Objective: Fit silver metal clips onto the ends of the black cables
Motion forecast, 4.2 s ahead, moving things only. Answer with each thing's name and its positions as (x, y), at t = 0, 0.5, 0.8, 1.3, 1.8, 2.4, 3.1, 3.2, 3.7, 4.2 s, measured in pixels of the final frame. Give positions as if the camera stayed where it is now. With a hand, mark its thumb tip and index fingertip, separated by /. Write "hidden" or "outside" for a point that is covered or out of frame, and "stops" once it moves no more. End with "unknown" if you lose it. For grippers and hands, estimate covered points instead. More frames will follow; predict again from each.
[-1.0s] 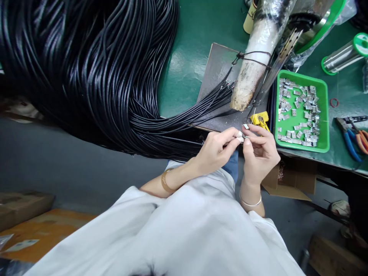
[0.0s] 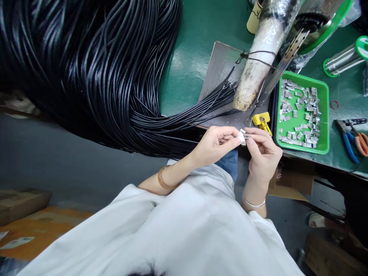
black cable: (227, 140) (227, 142) (226, 137) (226, 130) (229, 129) (230, 122) stops
silver metal clip: (243, 133) (246, 132) (251, 136) (248, 129) (249, 127) (253, 119) (250, 124) (250, 124) (253, 119) (252, 121)
thin solder wire: (255, 117) (255, 117) (262, 120) (264, 116) (264, 113) (262, 109) (274, 126) (275, 125) (255, 127) (253, 126)
left hand: (247, 141)/(242, 146) (247, 147)/(239, 150) (246, 140)/(238, 140) (250, 132)/(243, 134) (246, 129)/(245, 131) (247, 122)/(248, 125) (245, 127)/(245, 127) (246, 128)/(246, 127) (249, 122)/(249, 124) (245, 124)/(247, 126)
right hand: (247, 139)/(246, 136) (249, 139)/(248, 141) (262, 148)/(263, 142) (249, 141)/(256, 140) (247, 138)/(251, 139) (249, 131)/(253, 132) (283, 139)/(290, 135) (292, 145)/(315, 141) (251, 130)/(255, 131) (250, 131)/(253, 129)

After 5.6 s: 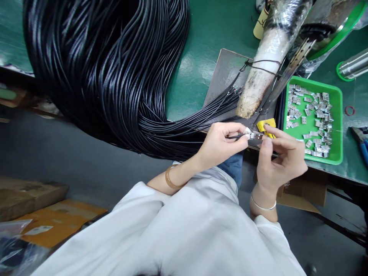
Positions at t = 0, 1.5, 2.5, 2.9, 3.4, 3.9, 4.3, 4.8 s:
black cable: (233, 136) (232, 131) (232, 141) (233, 132) (232, 131) (236, 165) hidden hidden
black cable: hidden hidden hidden hidden hidden hidden (231, 119) (237, 176)
silver metal clip: (258, 136) (256, 127) (255, 140) (255, 128) (253, 129) (246, 169) hidden hidden
thin solder wire: (265, 136) (254, 130) (256, 133) (256, 134) (253, 139) (306, 106) (304, 89) (300, 91)
left hand: (248, 137)/(251, 141) (251, 129)/(249, 133) (249, 142)/(246, 147) (252, 131)/(250, 135) (250, 131)/(247, 135) (239, 168)/(238, 171) (227, 121)/(227, 120) (242, 184)/(245, 188)
right hand: (263, 140)/(268, 139) (253, 135)/(254, 134) (291, 157)/(306, 153) (255, 140)/(259, 140) (251, 147)/(254, 146) (350, 146)/(350, 151) (306, 120)/(309, 120) (300, 128)/(303, 128)

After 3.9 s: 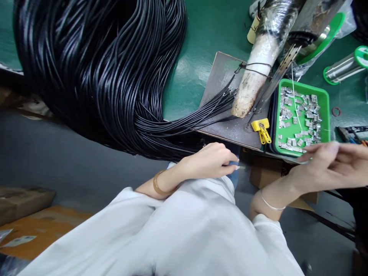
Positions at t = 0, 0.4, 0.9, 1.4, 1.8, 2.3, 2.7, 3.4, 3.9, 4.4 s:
black cable: hidden (227, 119) (233, 174) (227, 133) (230, 134) (227, 139) (230, 143) (227, 133) (230, 130) (229, 130)
silver metal clip: hidden hidden hidden (289, 126) (309, 126) (245, 132) (248, 131) (249, 131) (251, 126) (251, 128)
thin solder wire: (296, 106) (295, 91) (291, 93) (291, 92) (299, 98) (253, 118) (257, 118) (262, 119) (262, 116) (263, 114)
left hand: (235, 167)/(234, 169) (223, 121)/(224, 120) (238, 182)/(241, 186) (239, 138)/(240, 135) (244, 138)/(243, 139) (247, 141)/(244, 141) (247, 141)/(244, 147) (246, 136)/(244, 136) (244, 131)/(246, 131) (244, 132)/(246, 134)
right hand: (335, 142)/(335, 147) (297, 120)/(300, 120) (292, 127)/(294, 127) (291, 130)/(293, 129) (309, 128)/(318, 132) (249, 139)/(249, 138) (249, 142)/(249, 143) (254, 142)/(257, 141) (248, 138)/(252, 136) (249, 138)/(253, 136)

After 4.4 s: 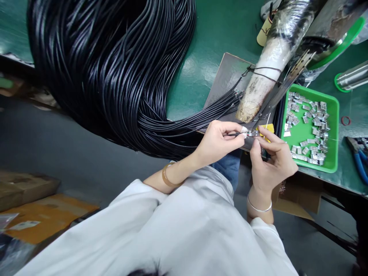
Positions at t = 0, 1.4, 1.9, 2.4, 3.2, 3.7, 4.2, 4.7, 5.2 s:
black cable: (232, 134) (232, 136) (234, 137) (233, 147) (232, 133) (231, 136) (229, 152) hidden hidden
black cable: hidden hidden hidden hidden hidden hidden hidden (227, 118) (225, 210)
silver metal clip: (255, 133) (255, 134) (257, 138) (256, 151) (255, 132) (253, 136) hidden hidden hidden
silver metal clip: hidden hidden hidden hidden hidden hidden hidden (288, 135) (304, 143)
thin solder wire: (268, 120) (255, 140) (263, 127) (265, 130) (265, 122) (268, 121) (298, 111) (304, 95) (306, 98)
left hand: (247, 137)/(249, 139) (248, 139)/(248, 140) (247, 141)/(250, 142) (251, 155)/(244, 153) (249, 134)/(249, 137) (247, 137)/(245, 142) (237, 152)/(238, 153) (223, 124)/(226, 123) (228, 215)/(225, 222)
right hand: (252, 143)/(256, 142) (254, 144)/(258, 146) (258, 145)/(262, 146) (260, 145)/(264, 145) (253, 141)/(255, 141) (254, 145)/(258, 146) (305, 148)/(307, 147) (287, 138)/(294, 141) (304, 141)/(312, 143)

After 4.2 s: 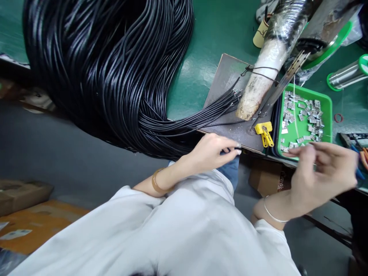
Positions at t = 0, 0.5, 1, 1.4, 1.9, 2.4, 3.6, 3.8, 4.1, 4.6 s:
black cable: hidden (227, 117) (228, 204) (227, 137) (232, 142) (230, 141) (231, 133) (232, 132) stops
silver metal clip: hidden (285, 133) (301, 140) (270, 143) (249, 137) (257, 134) (253, 132) (252, 132) (255, 127) (256, 129)
thin solder wire: (294, 109) (300, 94) (302, 97) (269, 128) (258, 124) (259, 124) (263, 123) (263, 122) (254, 134) (254, 133)
left hand: (237, 150)/(238, 150) (223, 123)/(226, 122) (232, 209)/(229, 216) (246, 142)/(237, 141) (247, 147)/(246, 145) (246, 143)/(245, 136) (251, 137)/(247, 138) (249, 135)/(248, 137) (251, 132)/(249, 133) (250, 133)/(248, 133)
right hand: (302, 144)/(304, 143) (285, 135)/(292, 138) (300, 138)/(308, 139) (271, 147)/(274, 149) (252, 143)/(251, 144) (265, 142)/(262, 140) (249, 143)/(252, 145) (250, 142)/(253, 143) (252, 140)/(255, 138) (253, 139)/(254, 137)

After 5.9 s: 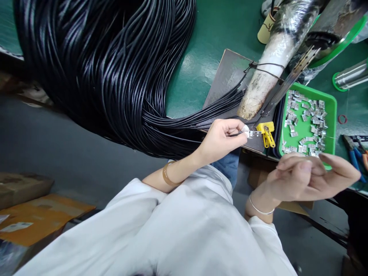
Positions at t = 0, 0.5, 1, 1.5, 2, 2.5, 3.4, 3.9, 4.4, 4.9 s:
black cable: (235, 134) (235, 133) (234, 136) (232, 140) (231, 136) (232, 132) (230, 134) (232, 134) (222, 145) hidden
silver metal clip: (255, 134) (257, 132) (255, 136) (253, 143) (250, 138) (255, 130) (253, 131) (254, 132) hidden hidden
thin solder wire: (282, 136) (256, 135) (282, 129) (286, 131) (281, 133) (255, 135) (270, 117) (272, 117) hidden hidden
left hand: (249, 135)/(246, 139) (250, 132)/(246, 137) (247, 138)/(246, 142) (247, 147)/(242, 151) (253, 143)/(245, 147) (250, 134)/(251, 136) (247, 133)/(246, 138) (247, 136)/(247, 138) (232, 146)/(231, 148) (230, 133)/(234, 133)
right hand: (299, 154)/(309, 152) (255, 140)/(258, 140) (322, 157)/(323, 159) (287, 153)/(291, 149) (287, 151)/(291, 149) (254, 142)/(258, 142) (252, 144)/(256, 145) (253, 146)/(257, 148) unknown

